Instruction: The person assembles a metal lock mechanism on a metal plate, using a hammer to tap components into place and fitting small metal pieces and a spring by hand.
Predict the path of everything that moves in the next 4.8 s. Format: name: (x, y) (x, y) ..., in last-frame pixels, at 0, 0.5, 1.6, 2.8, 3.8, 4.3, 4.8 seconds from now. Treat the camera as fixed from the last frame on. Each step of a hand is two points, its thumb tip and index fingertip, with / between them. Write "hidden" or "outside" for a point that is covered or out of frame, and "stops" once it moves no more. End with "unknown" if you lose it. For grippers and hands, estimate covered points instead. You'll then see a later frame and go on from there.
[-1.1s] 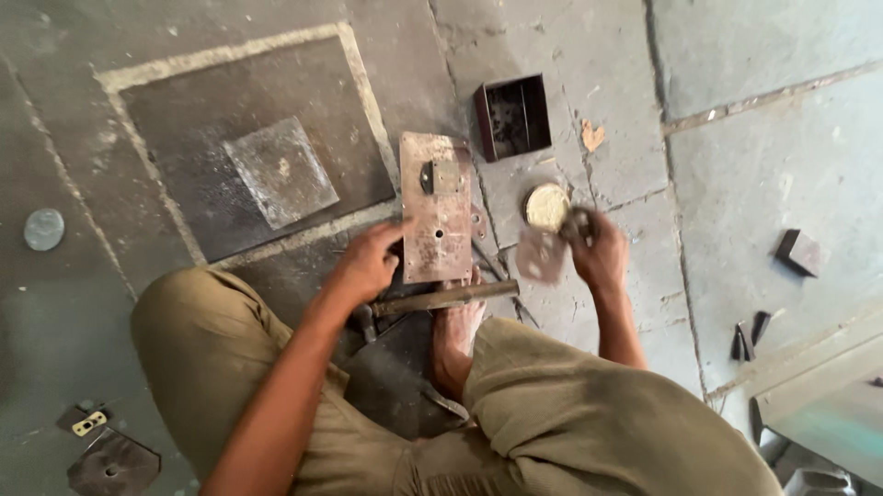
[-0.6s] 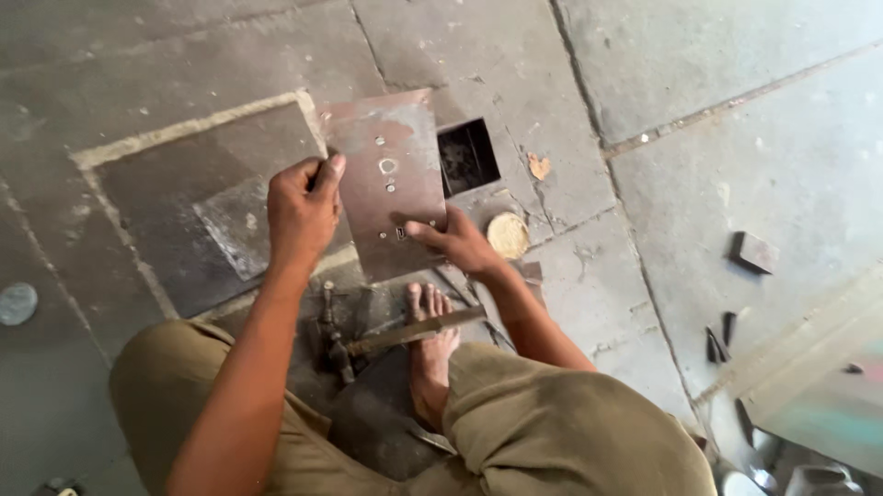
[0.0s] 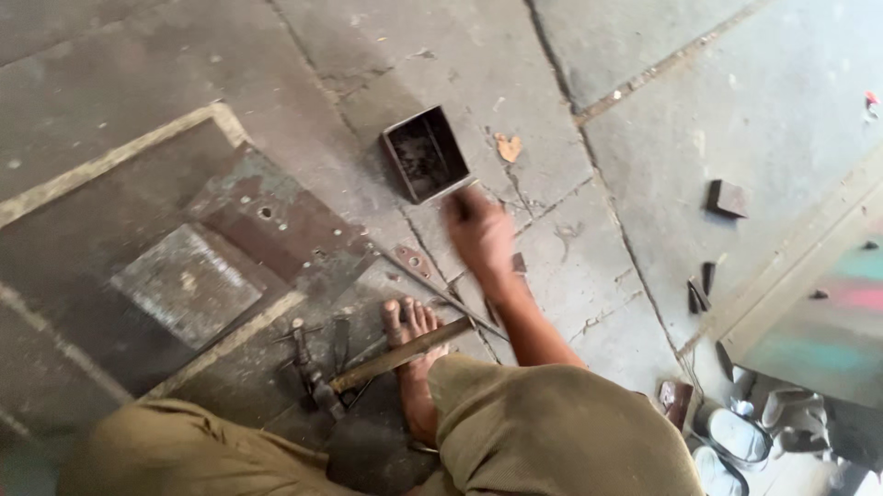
oval silver keyhole cover: (95, 331) (216, 249) (309, 199) (320, 227) (325, 227) (320, 225) (317, 220)
thin small metal pin: hidden hidden (526, 230) (366, 250) (358, 252) (356, 240) (364, 245)
left hand: (89, 298)/(30, 307) (225, 270)/(205, 258) (310, 215)/(300, 208) (338, 262)/(315, 239) (338, 264)/(316, 233) (339, 264)/(321, 236) (343, 259)/(322, 222)
right hand: (440, 204)/(445, 197) (521, 197)/(516, 184) (525, 219)/(530, 217) (380, 238)/(372, 239) (367, 238)/(360, 239) (365, 228)/(360, 230) (373, 234)/(364, 232)

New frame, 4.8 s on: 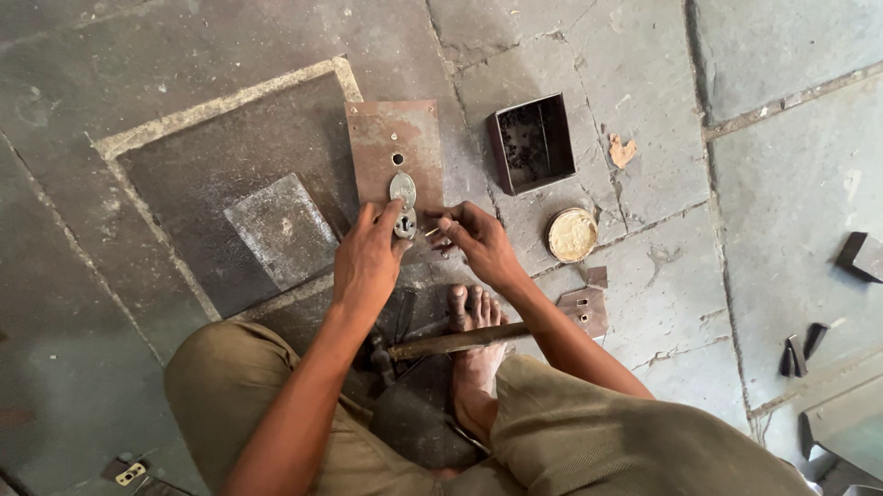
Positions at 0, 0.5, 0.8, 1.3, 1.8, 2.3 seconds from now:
thin small metal pin: (432, 231) (425, 240) (425, 241) (435, 224) (410, 226) hidden
right hand: (443, 222)/(433, 218) (436, 231)/(435, 234) (436, 229)/(434, 233) (447, 219)/(445, 217) (431, 233)/(415, 222) (417, 239)/(405, 229)

